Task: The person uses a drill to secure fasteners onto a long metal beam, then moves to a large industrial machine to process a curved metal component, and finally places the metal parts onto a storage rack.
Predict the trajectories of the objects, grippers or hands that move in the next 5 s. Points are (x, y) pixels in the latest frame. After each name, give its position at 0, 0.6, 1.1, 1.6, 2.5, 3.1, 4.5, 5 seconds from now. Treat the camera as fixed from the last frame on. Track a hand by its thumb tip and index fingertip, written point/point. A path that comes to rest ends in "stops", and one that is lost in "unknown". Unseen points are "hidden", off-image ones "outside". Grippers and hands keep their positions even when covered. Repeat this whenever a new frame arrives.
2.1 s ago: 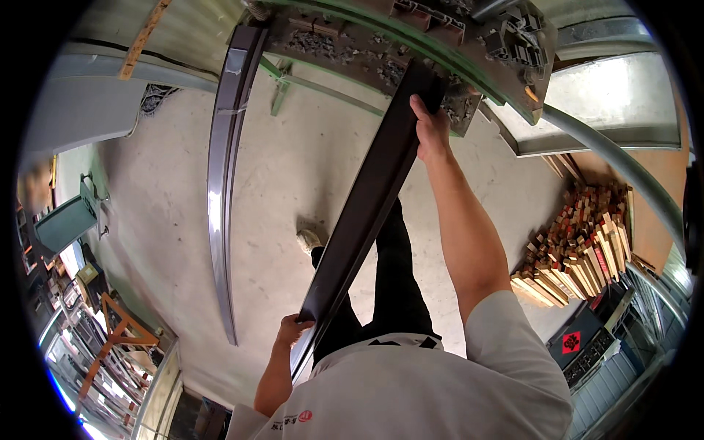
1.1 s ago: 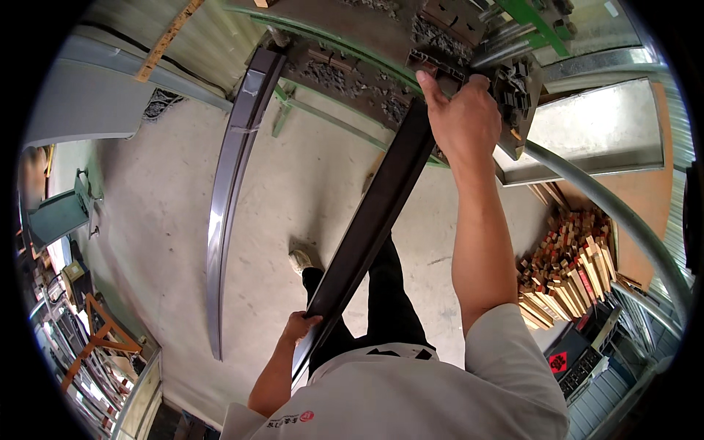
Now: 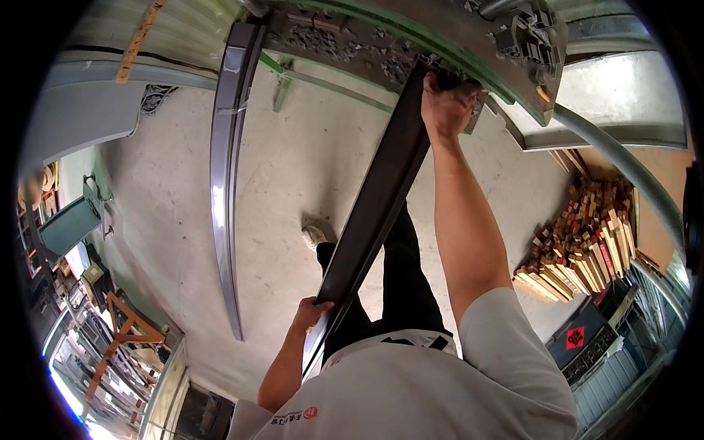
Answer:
long dark metal beam: (372, 209) (373, 206) (373, 207) (373, 209) (375, 219) (373, 225) (365, 236) (365, 237)
long grey press lever: (631, 165) (631, 165) (631, 165) (631, 165) (674, 204) (542, 250) (518, 264) (505, 260)
small metal profile offcut: (449, 77) (450, 76) (451, 75) (461, 37) (456, 22) stops
left hand: (331, 302)/(327, 305) (332, 305)/(328, 307) (333, 303)/(330, 305) (335, 301)/(331, 302) (342, 292)/(336, 291) stops
right hand: (431, 75)/(482, 84) (434, 71)/(476, 78) (431, 71)/(471, 72) (452, 53)/(493, 72) unknown

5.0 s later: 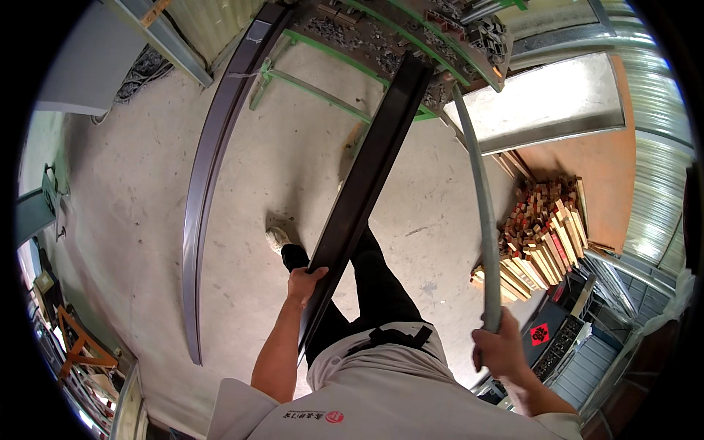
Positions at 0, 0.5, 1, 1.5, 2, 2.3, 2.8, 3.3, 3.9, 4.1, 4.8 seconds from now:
long dark metal beam: (354, 201) (350, 211) (360, 221) (342, 211) (323, 194) (307, 181) (287, 172) (275, 202) stops
long dark metal beam with label and tape: (202, 181) (202, 181) (202, 181) (202, 181) (202, 181) (202, 181) (202, 181) (208, 181) (232, 171) (264, 188) (324, 235)
long grey press lever: (484, 203) (517, 196) (572, 156) (555, 193) (420, 202) (400, 204) (394, 202) (490, 172) (577, 146) stops
left hand: (325, 270)/(318, 276) (318, 284)/(309, 289) (316, 297)/(305, 302) (295, 307)/(292, 306) (278, 283)/(277, 282) (272, 257)/(270, 257) (264, 236)/(262, 239) (209, 209)/(197, 204) (203, 224)/(203, 226) (216, 264)/(215, 262) (272, 329)/(268, 322)
right hand: (474, 333)/(483, 322) (552, 312)/(548, 282) (670, 262)/(651, 217) (596, 291)/(590, 272) (366, 299)/(371, 300) (339, 276)/(344, 277) (334, 271)/(338, 274) (530, 309)/(538, 278) (533, 153)/(514, 155) (353, 87)/(357, 100) (385, 117)/(394, 119)

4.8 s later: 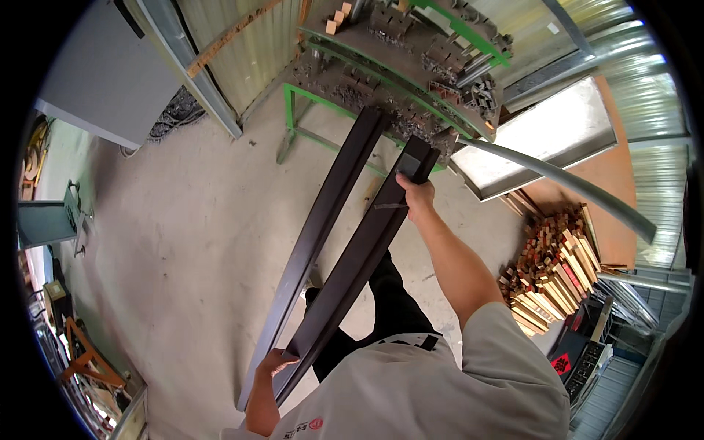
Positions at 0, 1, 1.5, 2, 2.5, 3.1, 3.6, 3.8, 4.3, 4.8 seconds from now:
long dark metal beam with label and tape: (348, 275) (368, 247) (367, 242) (371, 242) (366, 250) stops
long grey press lever: (568, 179) (568, 179) (568, 179) (568, 179) (567, 179) (543, 185) (471, 237) (457, 241) (493, 240) (482, 243)
left hand: (299, 360)/(294, 355) (327, 352)/(320, 350) (325, 347)/(318, 346) (329, 339)/(324, 342) (332, 333)/(327, 337) (337, 329)/(330, 333) stops
right hand: (396, 172)/(404, 172) (400, 152)/(404, 150) (402, 146)/(406, 145) (409, 152)/(411, 152) (655, 203)/(631, 174) (607, 244)/(600, 221) (471, 336)/(478, 328) (444, 343)/(454, 334) (506, 330)/(505, 314) (484, 336)/(487, 325)

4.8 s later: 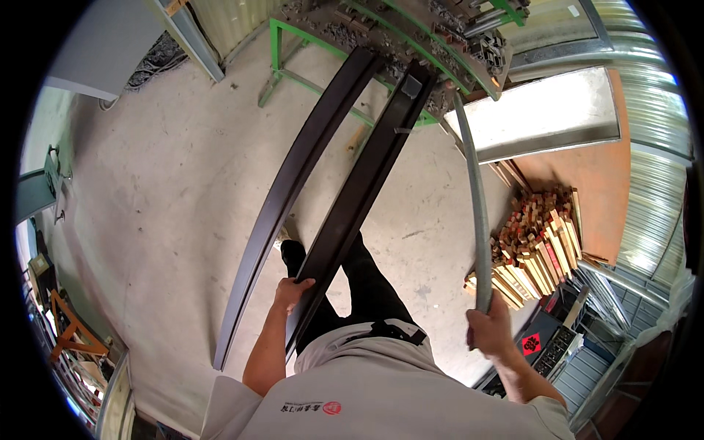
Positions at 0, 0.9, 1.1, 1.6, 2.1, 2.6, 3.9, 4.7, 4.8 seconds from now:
long dark metal beam: (277, 200) (277, 200) (277, 200) (277, 200) (277, 200) (277, 200) (261, 239) (225, 273) (219, 289)
long dark metal beam with label and tape: (348, 207) (348, 216) (348, 222) (267, 321) (255, 318) (241, 308) (252, 248) (216, 292) (209, 308)
long grey press lever: (480, 207) (580, 161) (582, 116) hidden hidden hidden hidden hidden hidden
left hand: (312, 282)/(305, 286) (306, 292)/(298, 296) (306, 293)/(297, 296) (297, 279)/(293, 281) (271, 264)/(280, 266) (269, 249)/(272, 247) (296, 318)/(304, 317) (246, 312)/(251, 302) (245, 313)/(250, 301)
right hand: (471, 311)/(475, 299) (663, 237)/(639, 195) (629, 178)/(613, 155) (367, 197)/(328, 193) (338, 207)/(322, 200) (298, 192)/(295, 176) (300, 152)/(294, 135) (244, 171)/(250, 134) (231, 179)/(237, 139)

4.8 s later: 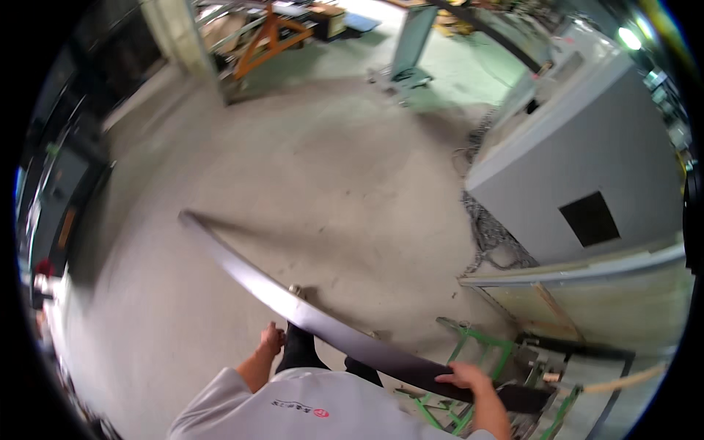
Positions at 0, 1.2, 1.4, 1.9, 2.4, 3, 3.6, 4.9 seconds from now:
long dark metal beam: (308, 315) (183, 144) (183, 127) (250, 3) outside outside outside outside
long dark metal beam with label and tape: (305, 317) (181, 137) (184, 118) (229, 2) outside outside outside outside
left hand: (273, 324)/(284, 331) (138, 153)/(153, 143) (135, 111)/(146, 103) outside outside outside outside outside
right hand: (436, 379)/(451, 372) (373, 149)/(378, 137) (351, 152)/(349, 146) (344, 105)/(347, 103) outside/(354, 1) outside outside outside

